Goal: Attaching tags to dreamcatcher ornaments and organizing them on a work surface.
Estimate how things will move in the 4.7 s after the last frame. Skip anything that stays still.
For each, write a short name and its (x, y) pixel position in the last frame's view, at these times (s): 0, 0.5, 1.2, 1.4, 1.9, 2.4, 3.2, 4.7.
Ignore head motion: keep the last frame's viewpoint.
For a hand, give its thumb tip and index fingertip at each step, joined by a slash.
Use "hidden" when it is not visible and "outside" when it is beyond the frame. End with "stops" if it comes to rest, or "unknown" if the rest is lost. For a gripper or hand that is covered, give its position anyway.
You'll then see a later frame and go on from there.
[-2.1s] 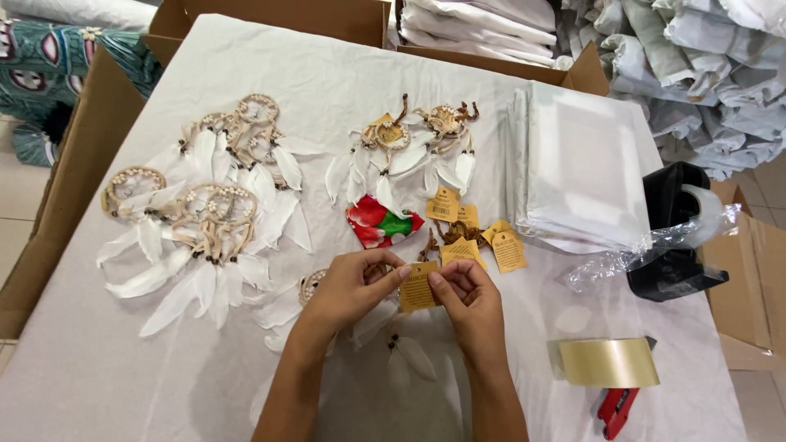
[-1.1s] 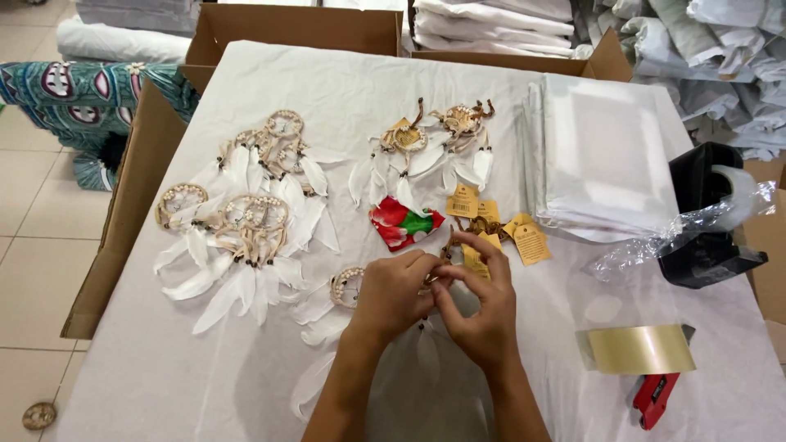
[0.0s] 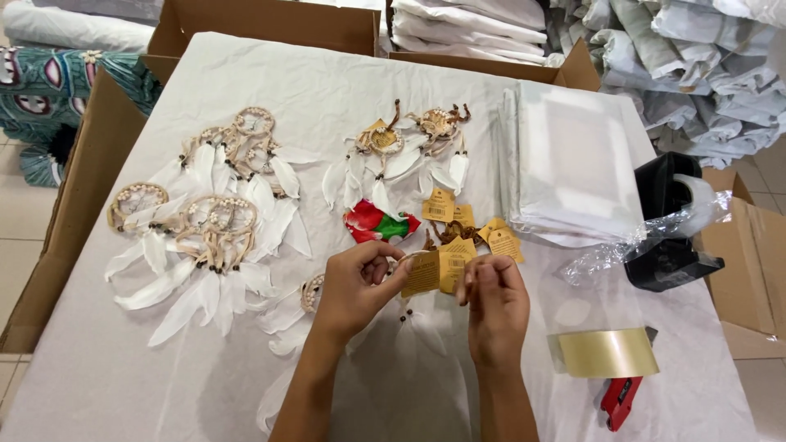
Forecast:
yellow paper tag with brown cord: (421, 273) (421, 269) (418, 262) (415, 262) (415, 259) (423, 268) (431, 255) (417, 280)
small dreamcatcher with white feathers: (395, 282) (397, 280) (391, 280) (389, 276) (386, 271) (397, 274) (415, 266) (410, 284)
left hand: (412, 265)/(407, 261) (409, 261)/(403, 260) (402, 252)/(398, 251) (397, 248)/(395, 254) (402, 249)/(398, 250) (416, 258)/(408, 253) (412, 249)/(408, 239) (411, 266)/(404, 256)
right hand: (484, 267)/(477, 276) (459, 277)/(456, 275) (453, 277)/(452, 248) (447, 268)/(444, 248) (443, 265)/(442, 250) (442, 264)/(443, 252) (437, 269)/(438, 265) (440, 268)/(442, 262)

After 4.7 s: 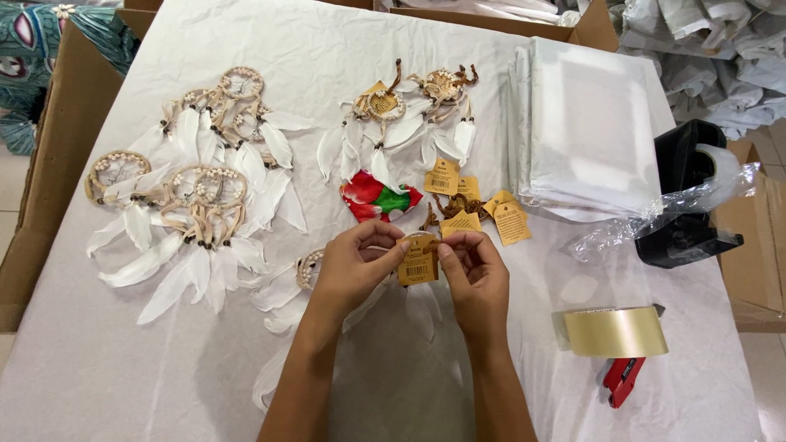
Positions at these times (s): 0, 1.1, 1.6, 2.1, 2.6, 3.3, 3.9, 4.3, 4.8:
small dreamcatcher with white feathers: (410, 264) (408, 272) stops
right hand: (442, 248)/(444, 241) (430, 250)/(425, 248) (431, 248)/(426, 248) (434, 247)/(432, 242) (448, 245)/(439, 243) (426, 247)/(427, 246) stops

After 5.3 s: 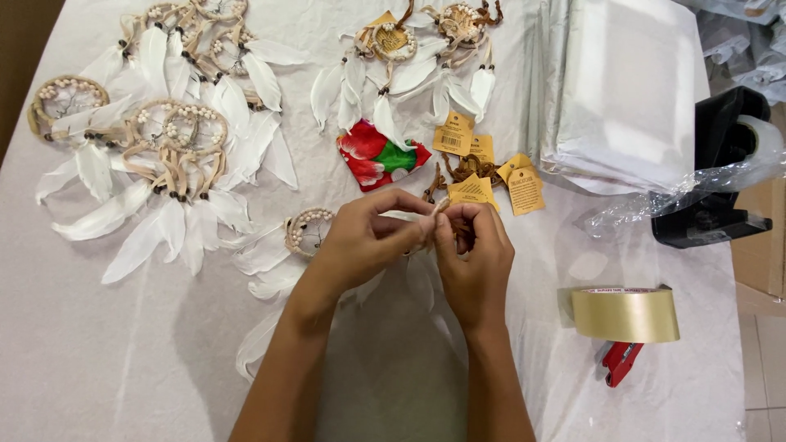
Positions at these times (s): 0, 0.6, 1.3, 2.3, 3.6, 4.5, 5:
yellow paper tag with brown cord: (429, 232) hidden hidden (425, 219) (432, 240) (417, 219) (417, 224)
small dreamcatcher with white feathers: (420, 244) (418, 243) (422, 243) (417, 242) (418, 246) (407, 237) (407, 236)
left hand: (428, 228)/(433, 211) (422, 233)/(423, 212) (424, 232)/(422, 211) (415, 220)/(422, 215) (415, 202)/(425, 190) (398, 189)/(410, 180) (392, 187)/(404, 177)
right hand: (441, 212)/(446, 220) (431, 223)/(434, 223) (433, 222)/(434, 220) (432, 223)/(431, 215) (437, 222)/(436, 197) (440, 218)/(429, 204) (438, 221)/(437, 208)

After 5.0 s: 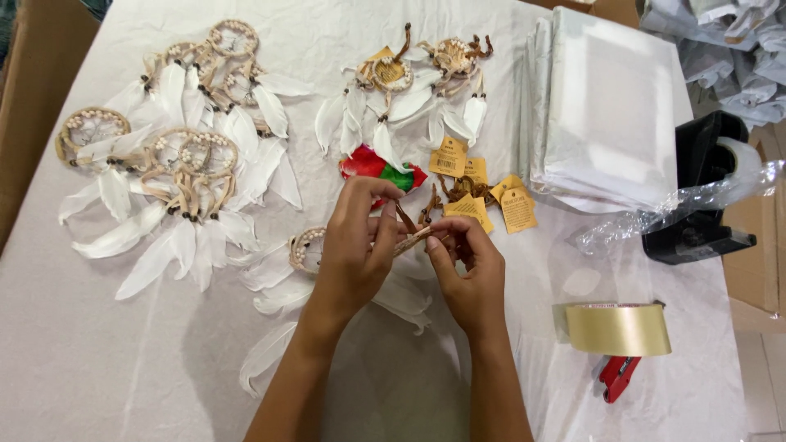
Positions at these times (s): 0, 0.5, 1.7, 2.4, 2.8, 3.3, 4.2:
yellow paper tag with brown cord: (413, 239) (417, 239) (421, 265) (421, 248) (423, 244) (431, 248) (424, 281)
small dreamcatcher with white feathers: (403, 250) (404, 259) (400, 277) (396, 272) (396, 273) (394, 275) (389, 276)
left hand: (389, 205)/(399, 195) (397, 208)/(406, 197) (421, 234)/(418, 209) (417, 232)/(425, 214) (423, 245)/(430, 221) (425, 247)/(424, 219) (425, 250)/(420, 215)
right hand: (432, 237)/(431, 225) (422, 239)/(428, 231) (429, 241)/(434, 240) (436, 242)/(438, 233) (435, 239)/(438, 226) (441, 234)/(432, 231) (435, 246)/(440, 242)

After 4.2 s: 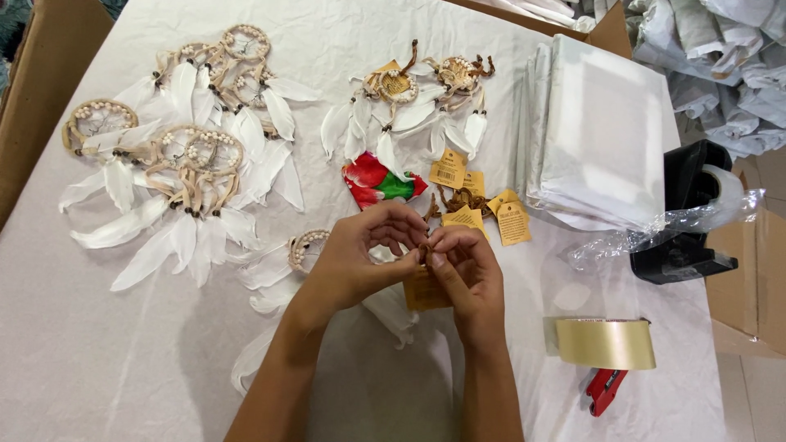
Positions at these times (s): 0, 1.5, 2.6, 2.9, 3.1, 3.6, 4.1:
yellow paper tag with brown cord: (425, 286) (414, 268) (407, 263) (406, 266) (401, 269) (401, 266) (393, 275)
small dreamcatcher with white feathers: (391, 280) (392, 279) (376, 281) (376, 283) (373, 284) (374, 281) (370, 278)
left hand: (427, 255)/(424, 222) (411, 224)/(406, 209) (399, 204)/(401, 199) (398, 204)/(399, 203) (387, 200)/(390, 197) (384, 199)/(390, 191) (375, 195)/(383, 193)
right hand: (436, 253)/(441, 249) (420, 255)/(424, 229) (425, 246)/(411, 218) (425, 247)/(410, 227) (415, 250)/(409, 224) (418, 250)/(412, 221) (413, 258)/(387, 241)

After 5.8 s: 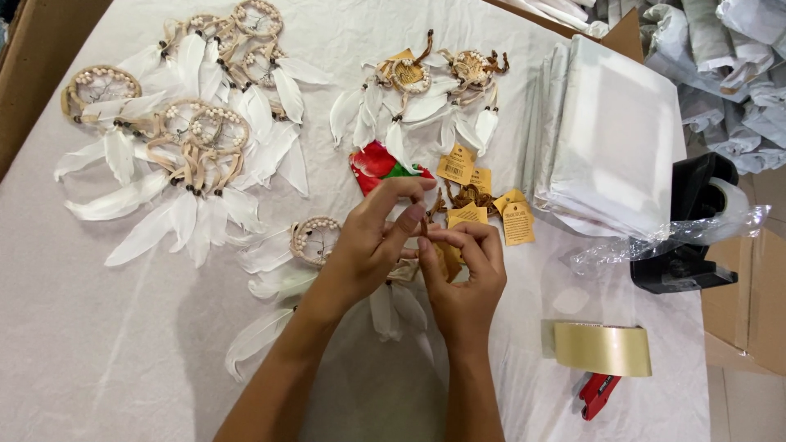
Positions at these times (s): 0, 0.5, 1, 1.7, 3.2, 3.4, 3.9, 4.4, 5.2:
yellow paper tag with brown cord: (445, 259) (429, 248) (417, 236) (407, 245) (396, 279) (391, 270) (402, 294) (415, 276) (425, 273)
small dreamcatcher with white feathers: (400, 268) (393, 267) (378, 266) (373, 265) (368, 287) (374, 290) (374, 288) (388, 276) (392, 275)
left hand: (426, 209)/(429, 204) (417, 205)/(418, 202) (399, 189)/(403, 183) (350, 168)/(358, 163) (366, 171)/(378, 174) (382, 180)/(393, 183) (366, 174)/(372, 177) (407, 194)/(432, 193) (434, 232)/(436, 222)
right hand: (424, 235)/(432, 230) (414, 245)/(421, 245) (430, 244)/(435, 220) (405, 256)/(427, 220) (407, 253)/(393, 243) (402, 250)/(393, 239) (395, 268)/(392, 264) (419, 255)/(416, 246) (432, 240)/(421, 239)

